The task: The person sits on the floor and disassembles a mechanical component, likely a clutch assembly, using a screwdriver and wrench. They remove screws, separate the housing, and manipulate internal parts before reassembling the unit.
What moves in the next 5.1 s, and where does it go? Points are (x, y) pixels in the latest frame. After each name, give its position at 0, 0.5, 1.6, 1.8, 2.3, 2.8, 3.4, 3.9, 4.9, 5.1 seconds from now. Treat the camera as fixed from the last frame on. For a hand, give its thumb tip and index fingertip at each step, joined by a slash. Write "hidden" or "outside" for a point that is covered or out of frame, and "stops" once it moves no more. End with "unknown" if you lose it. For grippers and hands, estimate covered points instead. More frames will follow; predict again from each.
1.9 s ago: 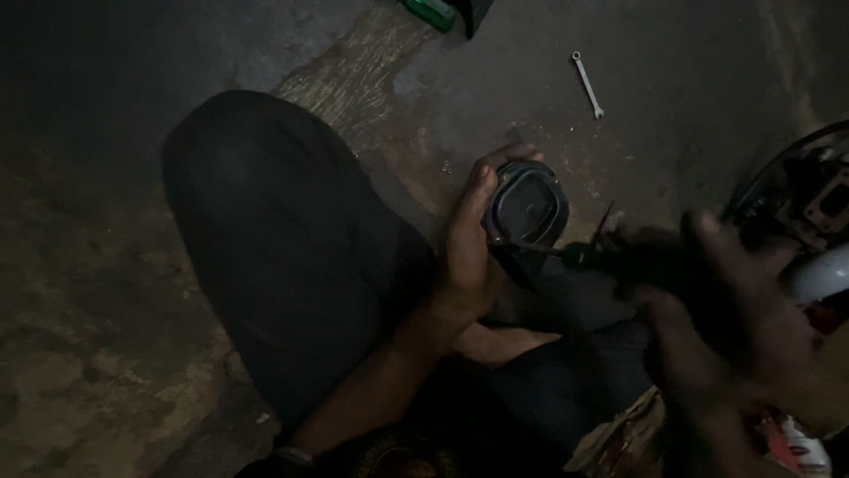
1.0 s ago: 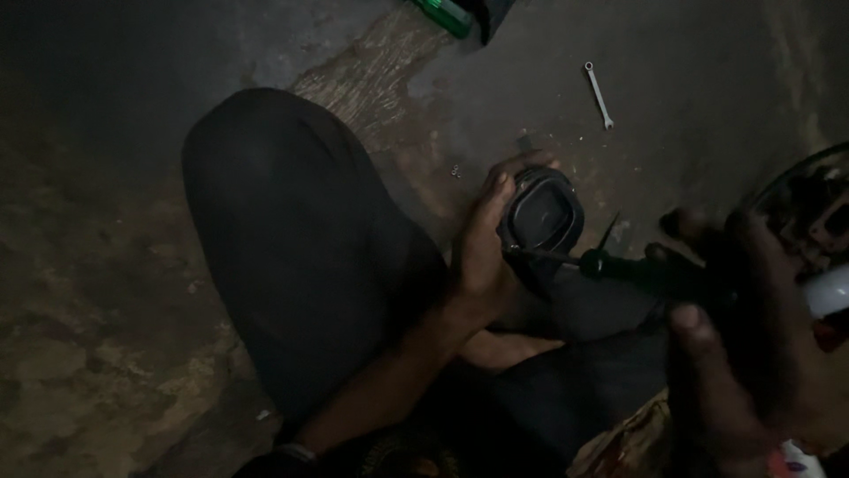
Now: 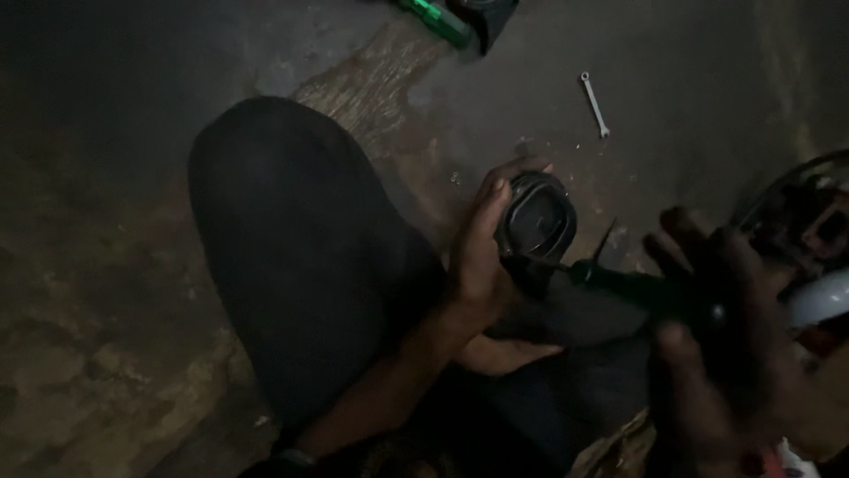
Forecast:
black plastic horn housing: (536, 224) (536, 230) (534, 227) (539, 228) (532, 224) (537, 230) (532, 228) (538, 235) (532, 224) (558, 245)
green-handled screwdriver: (606, 279) (601, 278) (602, 279) (603, 275) (605, 270) (604, 281) (595, 281) (664, 284) (597, 236) (597, 236)
round silver metal horn cover: hidden hidden hidden hidden hidden hidden hidden hidden (517, 214) (551, 230)
left hand: (497, 184)/(540, 168) (494, 186)/(543, 169) (495, 185)/(537, 168) (501, 183)/(538, 167) (496, 183)/(532, 166) (499, 186)/(538, 170) (492, 185)/(523, 173) (515, 198)/(527, 164) (558, 255)/(509, 143) (569, 272)/(566, 150)
right hand: (660, 312)/(721, 248) (662, 325)/(716, 284) (649, 294)/(725, 254) (658, 300)/(740, 241) (655, 304)/(732, 242) (667, 299)/(734, 246) (661, 300)/(715, 229) (741, 339)/(799, 301) (602, 259)/(575, 208) (597, 255)/(583, 199)

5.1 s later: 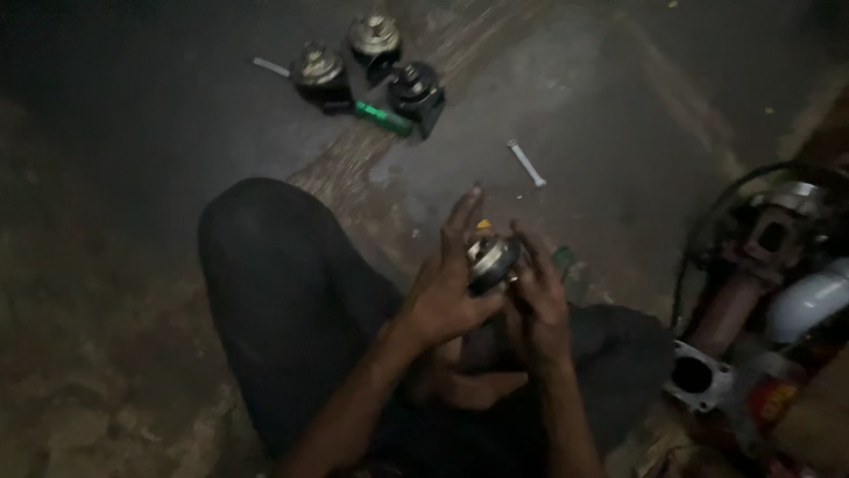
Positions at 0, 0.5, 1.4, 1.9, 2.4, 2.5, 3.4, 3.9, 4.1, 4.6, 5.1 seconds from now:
black plastic horn housing: (495, 268) (502, 272) (505, 244) (416, 213) (440, 251) (439, 251) (438, 254) (456, 265) (457, 267) (454, 262) (451, 263)
round silver metal horn cover: (487, 256) (500, 259) (474, 242) (460, 232) (450, 271) (452, 270) (460, 269) (459, 285) (467, 280) (469, 268) (463, 276)
left hand: (508, 289)/(473, 190) (540, 291)/(525, 216) (394, 222)/(435, 156) (432, 236)/(432, 195) (415, 223)/(468, 198) (415, 223)/(468, 200) (407, 220)/(460, 214) (443, 231)/(480, 226) (442, 234)/(479, 226) (430, 220)/(481, 213) (428, 224)/(496, 221)
right hand: (528, 273)/(518, 232) (523, 288)/(529, 258) (519, 271)/(521, 239) (443, 269)/(469, 252) (463, 307)/(490, 243) (451, 306)/(471, 238) (460, 308)/(470, 225) (518, 308)/(442, 273) (518, 300)/(450, 270) (503, 315)/(465, 237) (468, 323)/(463, 239)

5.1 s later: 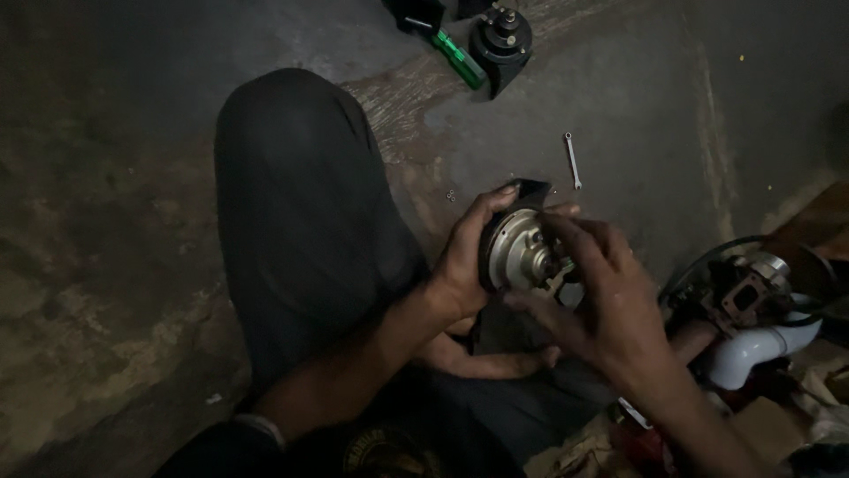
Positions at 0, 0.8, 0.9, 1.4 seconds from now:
left hand: (504, 187)/(571, 207) (503, 201)/(570, 215) (515, 214)/(568, 210) (502, 194)/(572, 213)
right hand: (519, 300)/(546, 215) (533, 306)/(517, 233) (533, 308)/(527, 230) (520, 303)/(542, 227)

